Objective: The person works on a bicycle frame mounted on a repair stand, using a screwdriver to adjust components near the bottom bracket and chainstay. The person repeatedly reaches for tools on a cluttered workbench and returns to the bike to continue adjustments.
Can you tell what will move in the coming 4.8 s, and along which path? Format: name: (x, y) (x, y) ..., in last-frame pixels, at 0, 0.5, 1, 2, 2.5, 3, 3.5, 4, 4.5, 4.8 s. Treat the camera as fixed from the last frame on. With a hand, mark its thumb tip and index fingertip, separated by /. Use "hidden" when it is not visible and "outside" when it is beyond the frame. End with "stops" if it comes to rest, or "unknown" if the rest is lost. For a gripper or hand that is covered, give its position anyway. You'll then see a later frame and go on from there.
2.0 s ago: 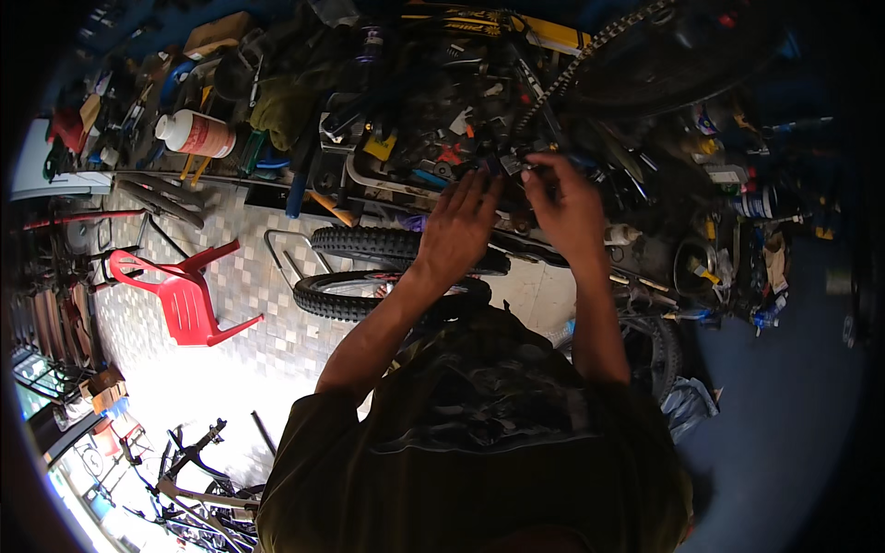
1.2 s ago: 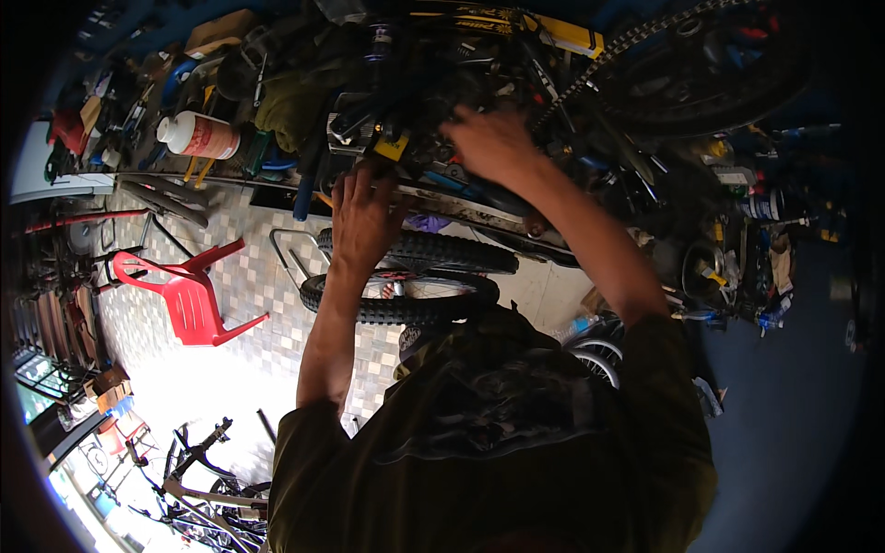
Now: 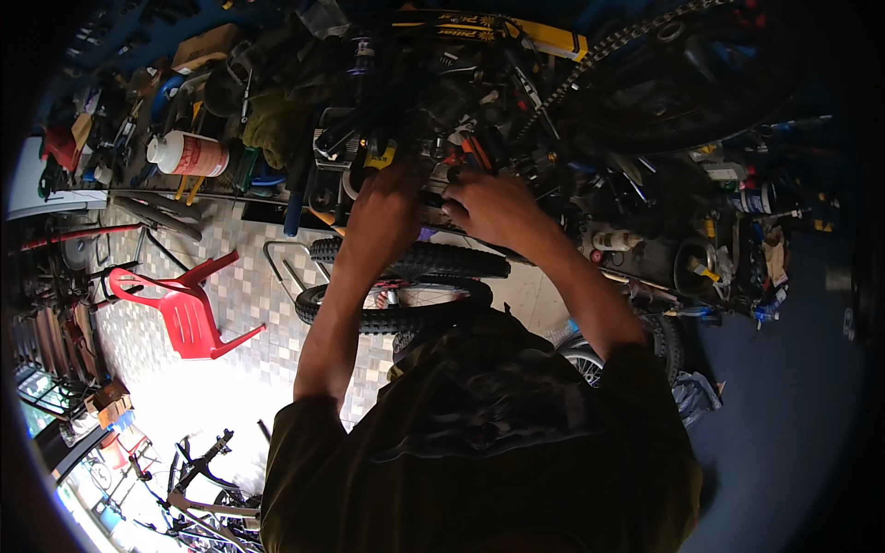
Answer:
olive green rag: (277, 127) (277, 127) (277, 127) (277, 127) (277, 127) (276, 108) (276, 104) (306, 87) stops
black impact wrench: hidden hidden hidden hidden (448, 90) (448, 90) (448, 90) (448, 90) (347, 186) (325, 277)
left hand: (412, 201)/(423, 172) (447, 145)/(447, 131) (433, 182)/(432, 174) (386, 149)/(394, 97) (390, 200)/(386, 159) (280, 109)/(267, 86) (334, 86)/(326, 65) (389, 129)/(386, 120) (351, 221)/(331, 209) (330, 277)/(323, 270)
right hand: (453, 211)/(456, 201) (463, 216)/(466, 206) (463, 216)/(464, 205) (469, 222)/(469, 215) (468, 213)/(469, 206) (469, 212)/(471, 207) (470, 211)/(471, 206) (470, 215)/(471, 207) (465, 210)/(466, 201) (431, 131)/(430, 123)

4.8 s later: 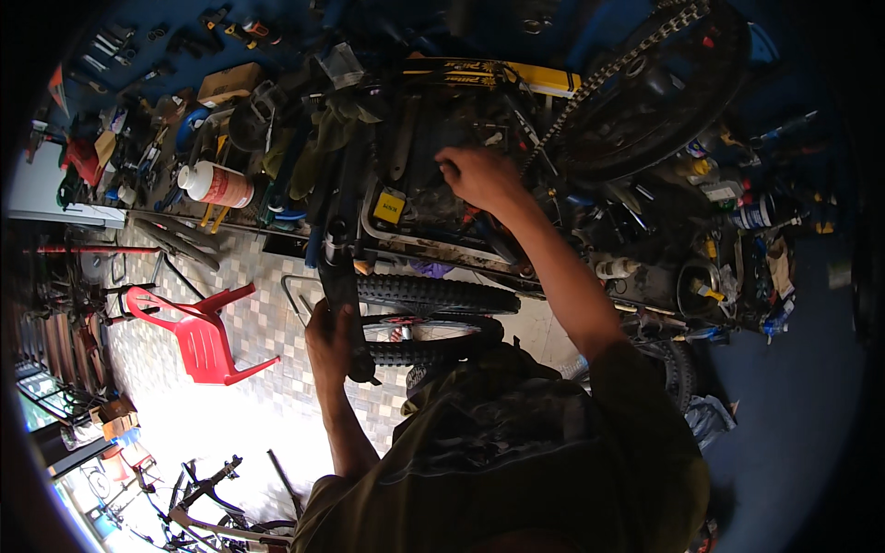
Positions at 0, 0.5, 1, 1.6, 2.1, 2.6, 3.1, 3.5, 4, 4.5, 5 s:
black impact wrench: (344, 301) (351, 304) (342, 312) (345, 288) (338, 292) (327, 290) (324, 304) (332, 315) (324, 326) (327, 343) (329, 343)
flat metal file: (405, 138) (405, 123) (448, 121) hidden hidden hidden hidden hidden hidden hidden hidden
left hand: (348, 305)/(341, 299) (362, 313)/(354, 304) (350, 318)/(345, 310) (351, 297)/(346, 288) (347, 304)/(343, 292) (336, 301)/(334, 293) (338, 313)/(336, 305) (347, 331)/(344, 321) (341, 343)/(338, 331) (345, 354)/(342, 344) (347, 357)/(344, 347)
right hand: (441, 172)/(440, 164) (396, 160)/(428, 126) (456, 143)/(472, 127) (424, 178)/(431, 166) (430, 154)/(445, 149) (413, 198)/(420, 180) (462, 151)/(466, 134) (477, 113)/(479, 93) (493, 148)/(506, 120) (499, 130)/(505, 111) (490, 159)/(490, 128)

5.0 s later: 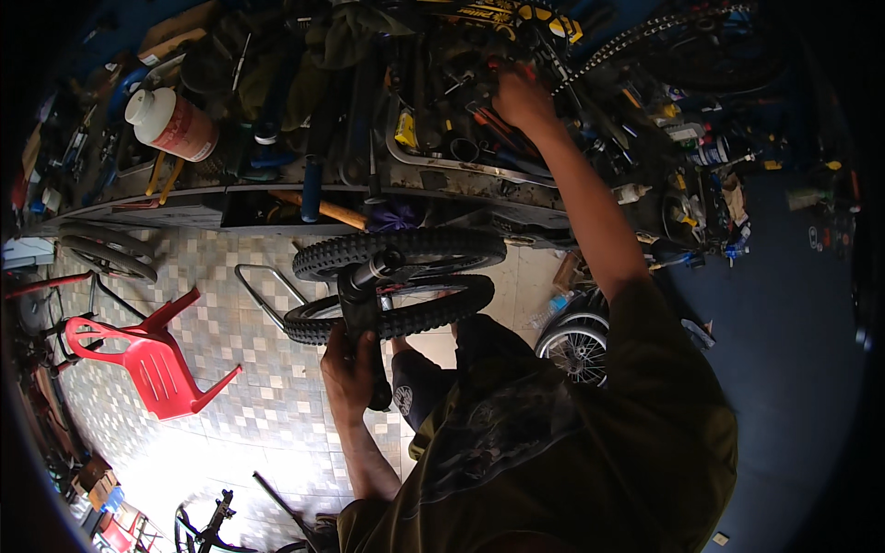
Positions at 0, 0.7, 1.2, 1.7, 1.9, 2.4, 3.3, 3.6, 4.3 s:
black impact wrench: (361, 312) (381, 242) (410, 56) (419, 60) (466, 61) hidden hidden hidden hidden
dark cloth with olive edge: hidden hidden (626, 133) (626, 133) (626, 133) (626, 133) (632, 128) (591, 106) (608, 32)
left hand: (369, 332)/(357, 323) (388, 273)/(367, 258) (419, 81)/(397, 65) (426, 64)/(405, 41) (481, 77)/(462, 53) (580, 212)/(582, 196) (552, 199)/(544, 185) (591, 156)/(586, 144) (562, 148)/(566, 127)
right hand: (495, 93)/(491, 63) (528, 173)/(522, 162) (592, 224)/(588, 212) (592, 242)/(582, 229) (582, 263)/(572, 248) (604, 302)/(598, 294) (627, 151)/(623, 137) (590, 128)/(586, 116) (620, 10)/(606, 5)

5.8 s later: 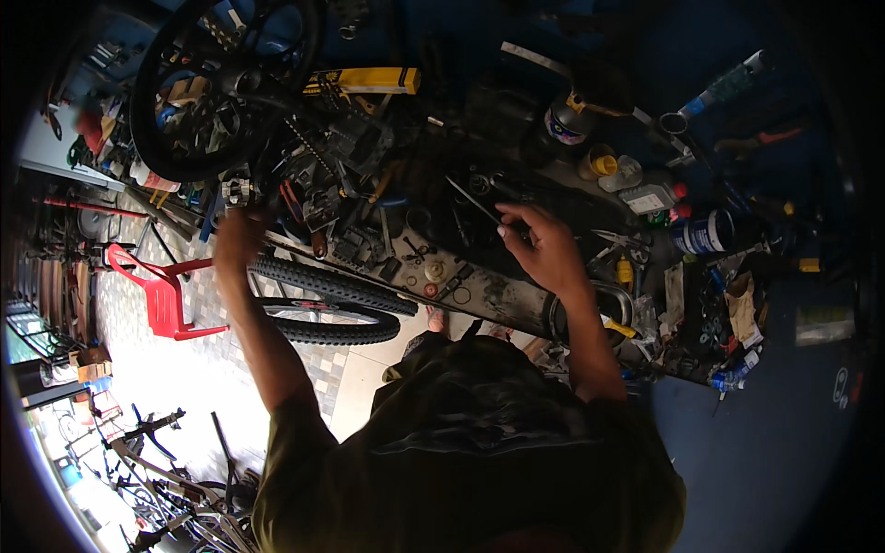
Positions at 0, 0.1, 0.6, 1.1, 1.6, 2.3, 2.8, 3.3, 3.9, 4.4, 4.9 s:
brown work glove: (419, 173) (419, 173) (419, 173) (419, 173) (401, 192) (463, 109) (503, 132) (472, 155) (465, 202) (302, 293) (229, 223)
curved dark strip: hidden hidden hidden hidden hidden hidden hidden (465, 226) (262, 197) (287, 186) (287, 186)
left hand: (275, 208)/(271, 203) (331, 230)/(334, 217) (387, 199)/(384, 181) (349, 228)/(340, 210) (340, 230)/(331, 214) (365, 219)/(358, 193) (387, 220)/(389, 197) (458, 204)/(470, 216) (258, 239)/(272, 247) (321, 256)/(311, 216) (267, 217)/(260, 204)
right hand: (504, 233)/(502, 206) (500, 232)/(498, 208) (448, 194)/(446, 176) (409, 140)/(415, 131) (395, 157)/(399, 142) (462, 64)/(478, 53) (508, 86)/(499, 68) (502, 99)/(492, 84) (511, 116)/(497, 96) (344, 259)/(336, 221) (511, 261)/(512, 237)

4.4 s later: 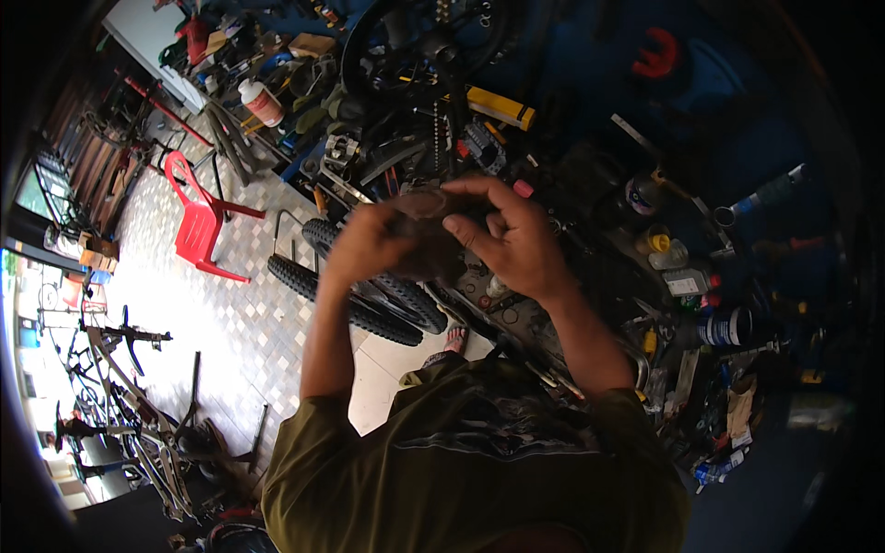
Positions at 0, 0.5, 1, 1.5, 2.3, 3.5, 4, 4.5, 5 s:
brown work glove: (429, 232) (333, 166) hidden hidden hidden hidden hidden hidden hidden
pink-handled tool: (523, 189) (523, 189) (512, 188) (505, 188) (493, 189) (493, 189) (493, 189) (493, 189) hidden
small metal bolt: hidden hidden hidden hidden hidden (468, 290) (402, 412) (299, 504) outside
left hand: (410, 229)/(413, 193) (362, 181)/(357, 168) (507, 200)/(499, 175) (519, 195)/(513, 171) (534, 170)/(530, 168) (433, 289)/(445, 283) (397, 414)/(395, 408) (301, 503)/(304, 501) outside
right hand: (455, 227)/(458, 195) (569, 289)/(574, 270) (593, 318)/(601, 300) (609, 323)/(617, 307) (612, 329)/(618, 315) (472, 303)/(473, 280) (413, 422)/(403, 410) (302, 510)/(293, 507) outside

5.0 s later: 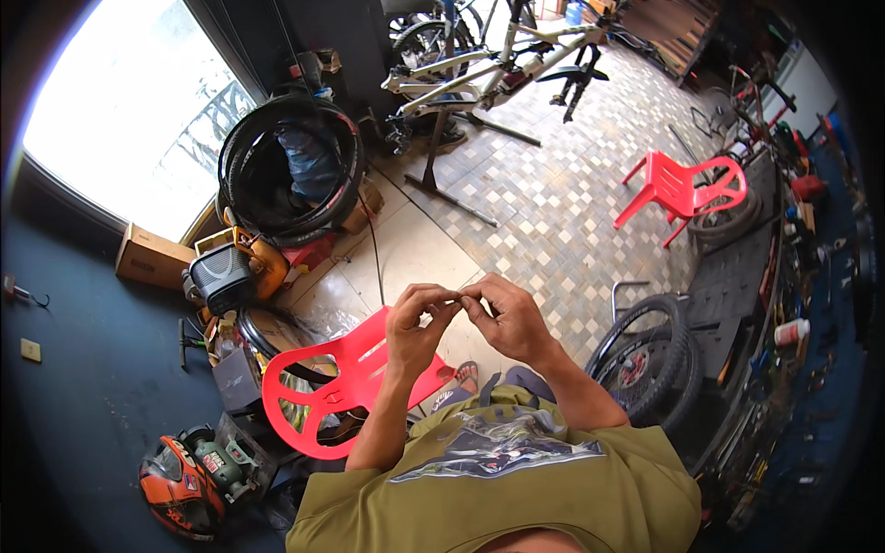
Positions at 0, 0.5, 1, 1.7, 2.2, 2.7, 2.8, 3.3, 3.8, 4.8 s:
small metal bolt: (459, 297) (444, 173) (425, 99) (422, 81) stops
left hand: (455, 307)/(452, 294) (444, 180)/(439, 167) (423, 104)/(420, 91) (406, 93)/(405, 81) stops
right hand: (467, 302)/(465, 298) (447, 171)/(448, 179) (428, 97)/(428, 103) (423, 77)/(426, 84) (418, 80)/(419, 87) (416, 83)/(418, 89) (416, 82)/(418, 89) (421, 81)/(418, 89) (419, 81)/(418, 87) (428, 76)/(420, 79)

